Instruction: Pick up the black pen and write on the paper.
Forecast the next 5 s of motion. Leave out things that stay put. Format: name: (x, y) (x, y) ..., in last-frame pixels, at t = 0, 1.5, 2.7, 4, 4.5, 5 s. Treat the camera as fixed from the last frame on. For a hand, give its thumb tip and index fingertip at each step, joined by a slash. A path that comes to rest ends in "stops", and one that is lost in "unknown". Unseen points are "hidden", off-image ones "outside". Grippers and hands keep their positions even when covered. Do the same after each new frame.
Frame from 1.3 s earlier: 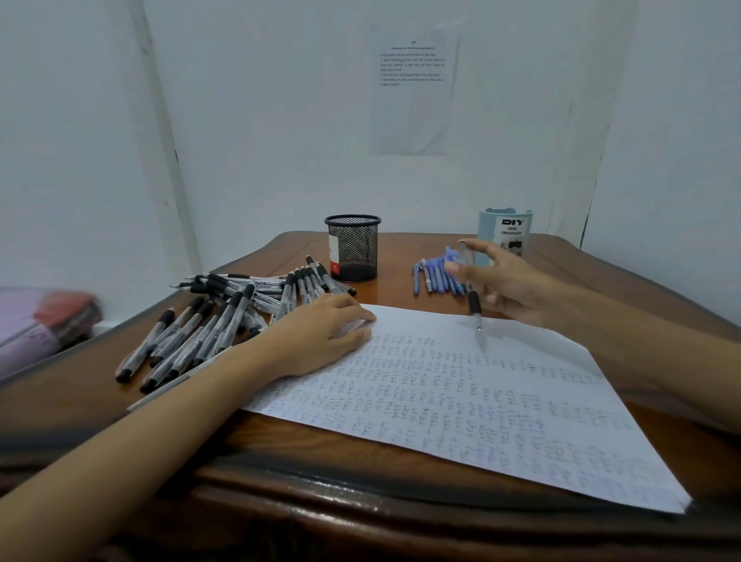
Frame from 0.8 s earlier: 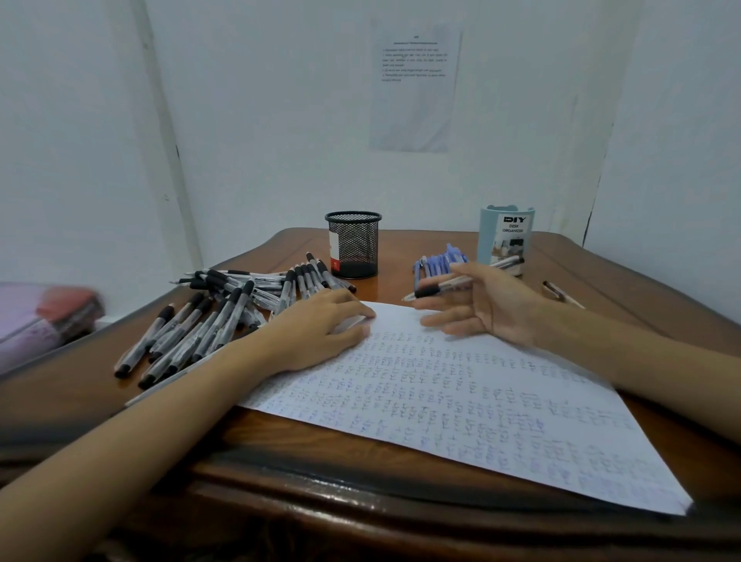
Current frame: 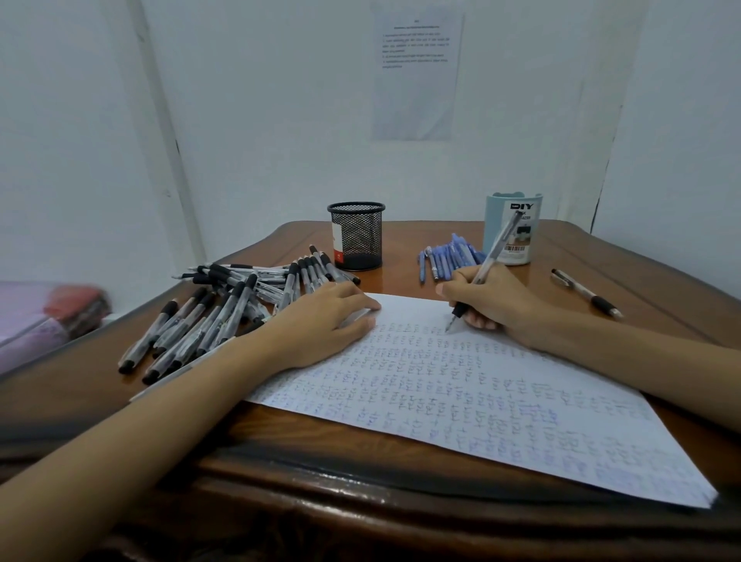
black pen with clear barrel: (485, 270) (536, 234) (591, 289) stops
black pen with clear barrel: hidden hidden hidden (474, 251) (497, 271) (507, 273)
left hand: (378, 315)/(388, 300) (378, 314)/(388, 300) (371, 308)/(380, 305) (351, 310)/(367, 303) stops
right hand: (436, 288)/(465, 299) (491, 215)/(497, 256) (551, 241)/(554, 242) (461, 239)/(467, 245) (452, 246)/(474, 298) (467, 247)/(475, 254)

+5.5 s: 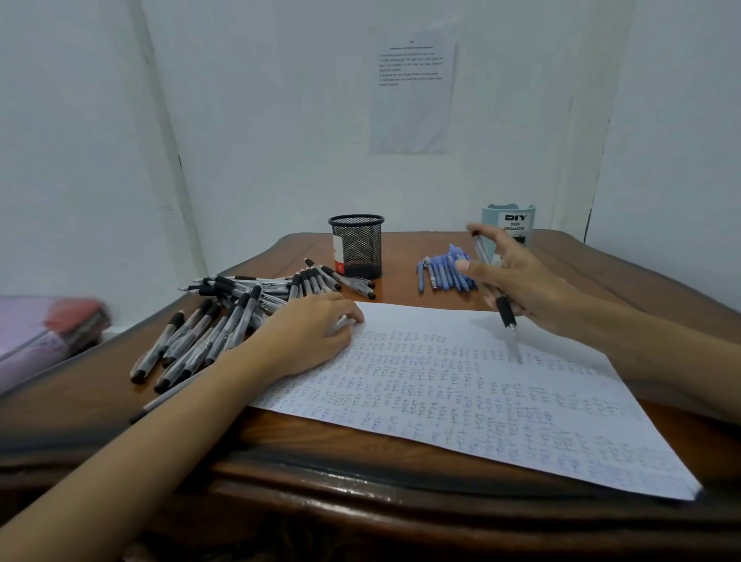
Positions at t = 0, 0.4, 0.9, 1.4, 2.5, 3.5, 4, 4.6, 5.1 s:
black pen with clear barrel: (496, 282) (500, 274) (486, 305) (474, 292) (492, 286) (502, 282) (495, 284) (496, 283) (499, 280)
right hand: (454, 263)/(463, 224) (472, 233)/(471, 224) (453, 270)/(451, 256) (450, 292)/(443, 276) (431, 291)/(476, 306) (440, 298)/(483, 302) (446, 307)/(480, 310) (446, 303)/(478, 308) (450, 300)/(482, 306)

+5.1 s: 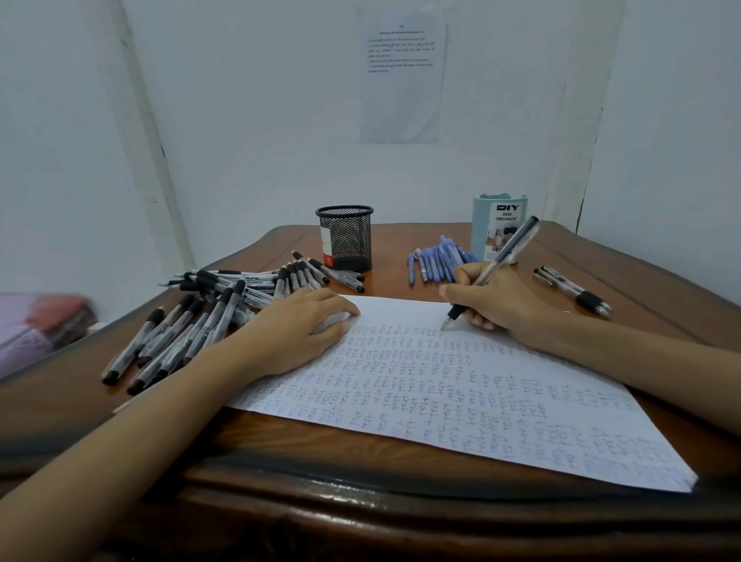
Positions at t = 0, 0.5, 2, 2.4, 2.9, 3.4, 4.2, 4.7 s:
black pen with clear barrel: (490, 271) (493, 268) (587, 287) stops
black pen with clear barrel: (339, 277) (339, 277) (339, 277) (339, 277) (375, 239) (508, 259) (483, 284) (475, 304)
white paper sheet with handwriting: (454, 382) (454, 382) (454, 382) (454, 382) (454, 382) (454, 382) (463, 371) (474, 392)
left hand: (353, 318)/(365, 306) (353, 318)/(366, 306) (354, 319)/(365, 308) (350, 315)/(362, 306) (346, 317)/(362, 307) (350, 317)/(364, 308) (349, 318)/(363, 308) (394, 337)/(383, 319)
right hand: (440, 292)/(472, 298) (427, 272)/(468, 291) (561, 260)/(568, 260) (340, 263)/(346, 266) (383, 222)/(383, 225) (492, 247)/(493, 215) (456, 258)/(452, 231) (450, 275)/(447, 258)

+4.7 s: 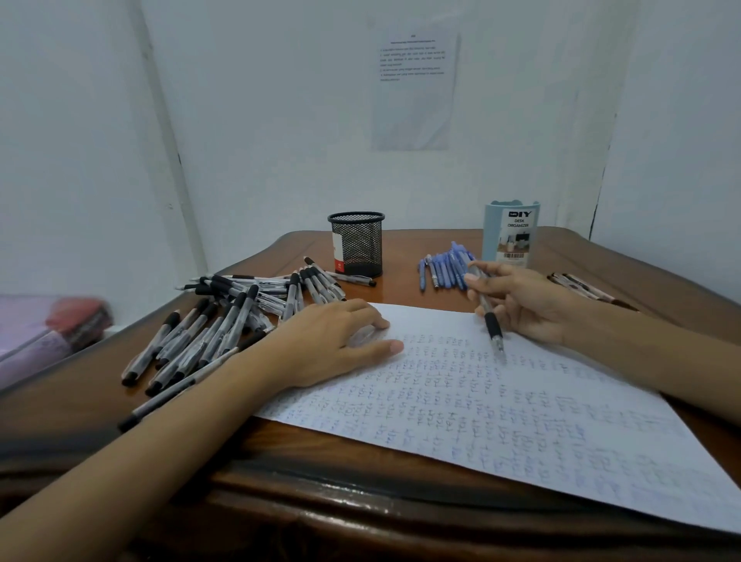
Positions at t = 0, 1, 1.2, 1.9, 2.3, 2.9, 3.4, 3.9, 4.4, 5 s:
black pen with clear barrel: (487, 311) (525, 270) (496, 268) (483, 266) (486, 266) (483, 265) (490, 260) (498, 268) (509, 258) (615, 292)
white paper sheet with handwriting: (486, 400) (478, 400) (477, 399) (481, 407) (479, 406) (479, 406) (479, 406) (472, 397) (468, 391) (460, 374)
left hand: (406, 343)/(395, 325) (438, 329)/(422, 311) (430, 331)/(428, 311) (435, 329)/(444, 312) (432, 327)/(442, 310) (432, 325)/(446, 307) (429, 325)/(441, 309) (420, 321)/(431, 305) stops
right hand: (462, 282)/(459, 265) (444, 279)/(460, 305) (434, 294)/(472, 318) (429, 308)/(466, 325) (434, 303)/(466, 323) (441, 304)/(472, 319) (435, 288)/(467, 313) (486, 241)/(476, 271) (491, 240)/(498, 276) (571, 258)/(601, 268)

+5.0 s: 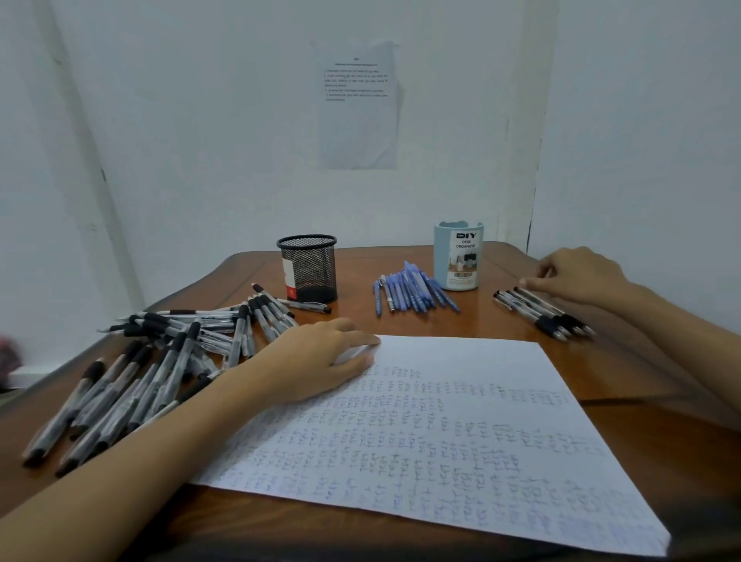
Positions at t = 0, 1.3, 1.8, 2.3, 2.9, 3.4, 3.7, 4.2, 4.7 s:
black pen with clear barrel: (302, 305) (369, 229) (479, 299) (467, 303) (461, 290) (428, 295) stops
left hand: (379, 354)/(389, 332) (333, 354)/(334, 333) stops
right hand: (515, 278)/(541, 285) (359, 199)/(362, 201) (455, 293)/(449, 248) (441, 276)/(450, 281) (394, 312)/(426, 331) (391, 320)/(421, 333) (391, 324)/(419, 336) (393, 321)/(420, 334) (396, 321)/(422, 332)

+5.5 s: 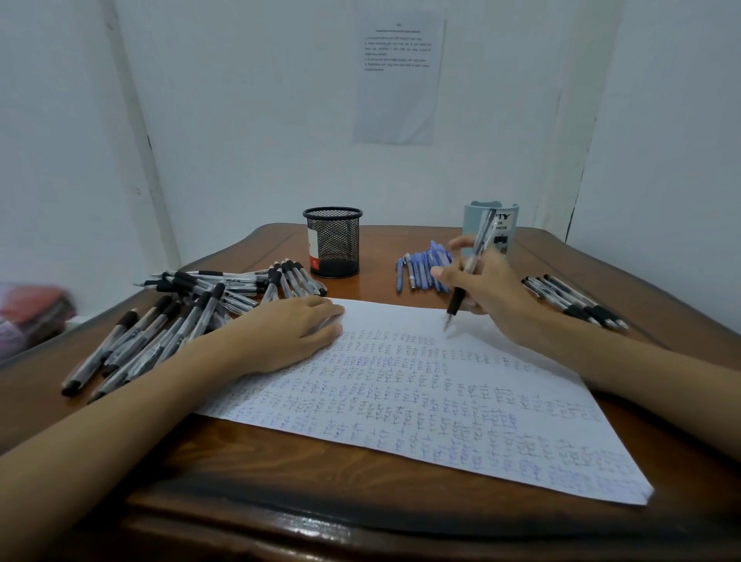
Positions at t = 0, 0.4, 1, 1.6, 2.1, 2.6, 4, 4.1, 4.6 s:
black pen with clear barrel: (470, 269) (482, 269) (571, 264) (592, 297) hidden hidden hidden hidden hidden
black pen with clear barrel: hidden hidden hidden hidden hidden (317, 275) (480, 306) (482, 307) (479, 263)
left hand: (346, 325)/(351, 302) (346, 324)/(351, 301) (345, 324)/(352, 301) (345, 323)/(350, 301) (331, 296)/(338, 298) (302, 297)/(301, 287) (362, 333)/(376, 322) stops
right hand: (430, 264)/(441, 252) (475, 219)/(437, 246) (550, 254)/(561, 264) (557, 256)/(566, 262) (347, 263)/(344, 258) (326, 279)/(321, 269) (460, 266)/(465, 259) (454, 266)/(459, 259) (461, 253)/(440, 265)

